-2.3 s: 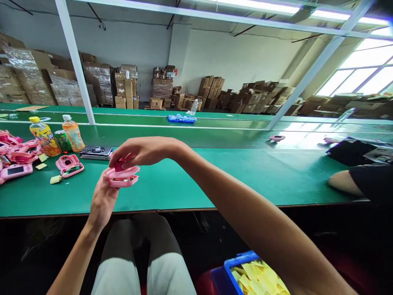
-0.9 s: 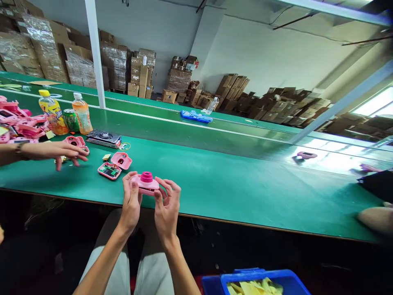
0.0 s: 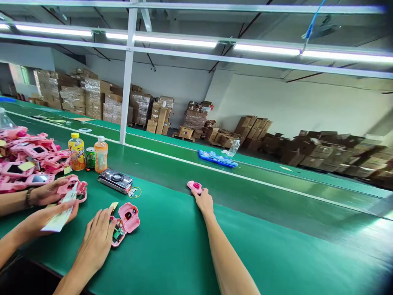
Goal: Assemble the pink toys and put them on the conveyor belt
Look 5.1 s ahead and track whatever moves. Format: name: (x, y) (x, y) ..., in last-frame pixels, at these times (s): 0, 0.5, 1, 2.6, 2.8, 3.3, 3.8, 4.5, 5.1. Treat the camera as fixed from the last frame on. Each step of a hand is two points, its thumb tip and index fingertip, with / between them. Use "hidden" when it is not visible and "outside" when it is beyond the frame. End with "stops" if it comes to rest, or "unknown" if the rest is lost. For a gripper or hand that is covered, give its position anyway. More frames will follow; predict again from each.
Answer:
pink toy camera: (195, 188) (204, 204) stops
pink toy camera: (125, 223) (124, 233) outside (136, 276) (131, 272) (125, 273) (132, 264) (130, 273) (101, 288)
yellow adhesive backing paper: (114, 206) (121, 222) (130, 241) hidden hidden hidden hidden hidden hidden
left hand: (112, 220)/(112, 207) (119, 215)/(119, 220) (135, 247)/(138, 244) (136, 285)/(148, 263) (136, 292)/(150, 265) (127, 263)/(134, 268) (127, 277)/(136, 270) (123, 292)/(141, 280) (97, 257)/(114, 236)
right hand: (194, 189)/(200, 187) (177, 237)/(181, 226) (135, 237)/(130, 240) unknown

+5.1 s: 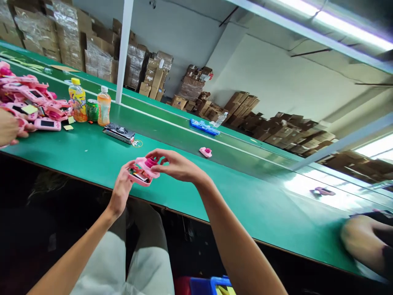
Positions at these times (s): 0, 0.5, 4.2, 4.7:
pink toy camera: (143, 171) (141, 167) (220, 146) (220, 146)
left hand: (128, 169)/(134, 163) (128, 156)/(137, 156) (152, 180)/(143, 165) unknown
right hand: (151, 168)/(144, 161) (151, 160)/(150, 166) unknown

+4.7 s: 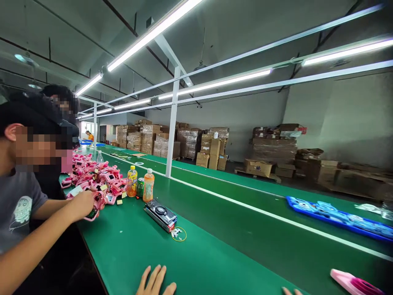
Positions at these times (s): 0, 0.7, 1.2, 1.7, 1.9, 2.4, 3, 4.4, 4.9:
pink toy camera: (92, 205) (92, 205) outside outside outside outside outside outside outside

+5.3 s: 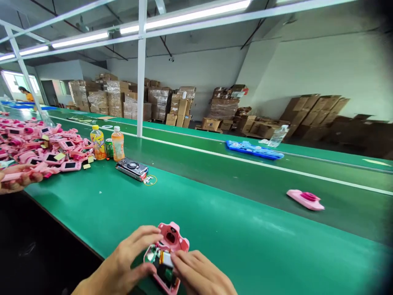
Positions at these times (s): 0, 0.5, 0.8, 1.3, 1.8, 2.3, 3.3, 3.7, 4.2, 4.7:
pink toy camera: (167, 256) (166, 260) (166, 258) (166, 257) (170, 256) (154, 249) (155, 262) (152, 249) (154, 235) (161, 249)
left hand: (157, 269)/(167, 239) (157, 246)/(161, 256) (154, 247)/(159, 259) (153, 286)/(168, 266) (155, 289)/(172, 273) (136, 243)/(144, 223) (140, 240)/(161, 234) (138, 228)/(159, 225) (138, 222)/(149, 211) (147, 222)/(162, 227)

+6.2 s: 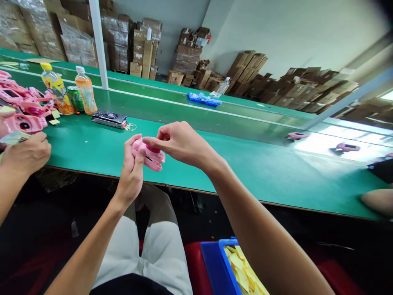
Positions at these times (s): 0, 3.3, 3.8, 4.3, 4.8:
pink toy camera: (149, 154) (217, 105) stops
pink toy camera: (21, 127) (21, 127) (21, 127) (21, 127) (128, 145)
left hand: (144, 146)/(143, 137) (138, 160)/(131, 149) (140, 163)/(132, 148) (84, 155)/(86, 151) (127, 152)/(128, 149)
right hand: (140, 140)/(163, 151) (202, 137)/(202, 135) unknown

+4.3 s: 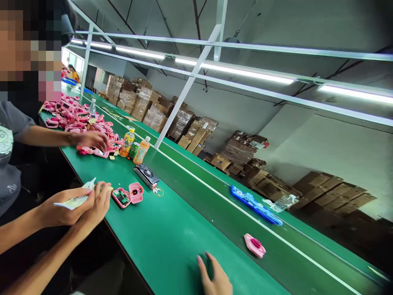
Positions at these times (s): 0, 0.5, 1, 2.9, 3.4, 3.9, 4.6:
pink toy camera: (128, 196) (150, 220) (166, 254) (161, 250) (164, 257) (160, 256) (160, 259)
left hand: (109, 193)/(112, 190) (140, 216)/(143, 212) (150, 240)/(149, 238) (158, 243)/(157, 238) (157, 260)/(163, 248) (153, 250)/(160, 230) (152, 251)/(153, 253)
right hand: (189, 248)/(192, 243) (159, 211)/(155, 216) (169, 237)/(169, 228) outside (161, 262)/(151, 246) (160, 258)/(156, 249) (155, 271)/(149, 274)

